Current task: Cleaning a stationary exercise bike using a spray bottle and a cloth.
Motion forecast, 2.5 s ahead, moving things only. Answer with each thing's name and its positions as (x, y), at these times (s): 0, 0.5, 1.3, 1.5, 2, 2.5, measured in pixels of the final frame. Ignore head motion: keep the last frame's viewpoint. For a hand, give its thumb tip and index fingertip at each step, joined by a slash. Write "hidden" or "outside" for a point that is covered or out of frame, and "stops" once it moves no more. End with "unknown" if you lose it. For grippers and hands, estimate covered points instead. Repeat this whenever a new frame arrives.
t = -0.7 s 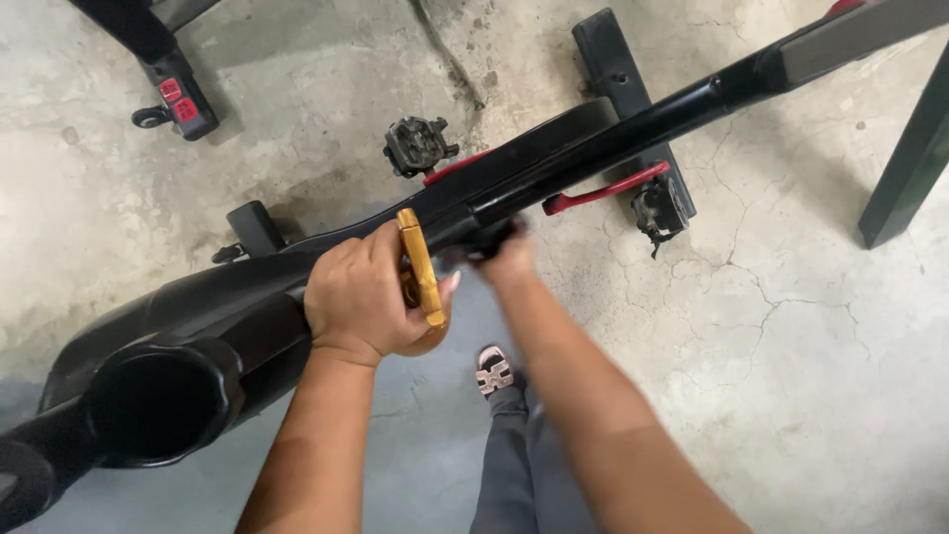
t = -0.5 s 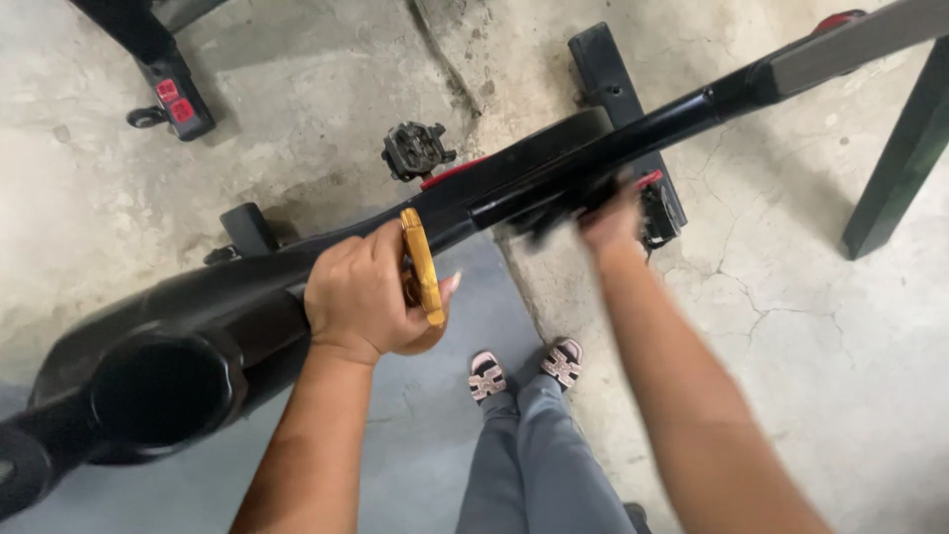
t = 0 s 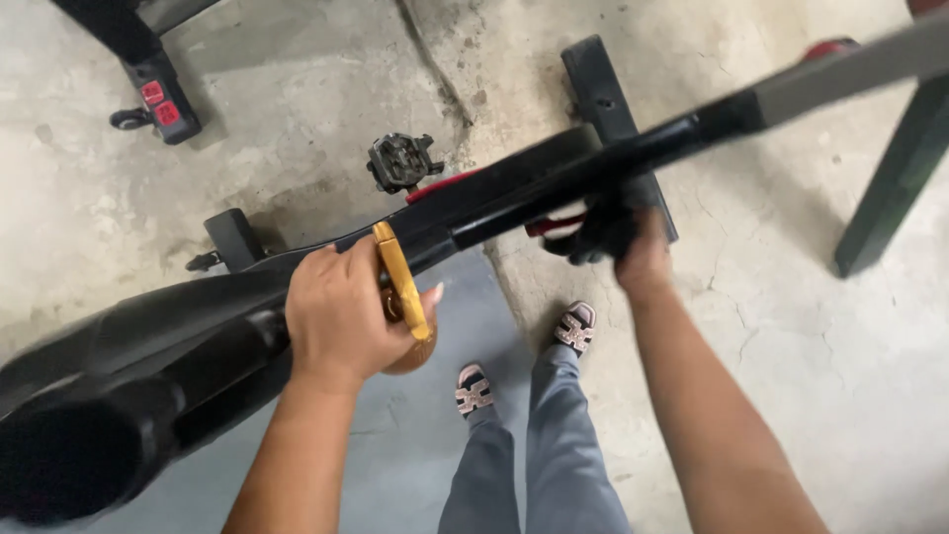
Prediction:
amber spray bottle with gold trigger: (403, 301) (426, 271) (440, 266) stops
black cloth: (601, 230) (521, 244) (536, 228) (628, 208) (612, 207) (595, 245)
left hand: (438, 290)/(384, 240) (458, 266)/(411, 217) (464, 273)/(428, 215) (465, 277)/(431, 223) (471, 272)/(434, 220) (467, 279)/(432, 229)
right hand: (644, 199)/(622, 184) (516, 241)/(529, 215) (549, 230)/(548, 193) (637, 215)/(669, 172) (601, 220)/(643, 174) (603, 267)/(627, 221)

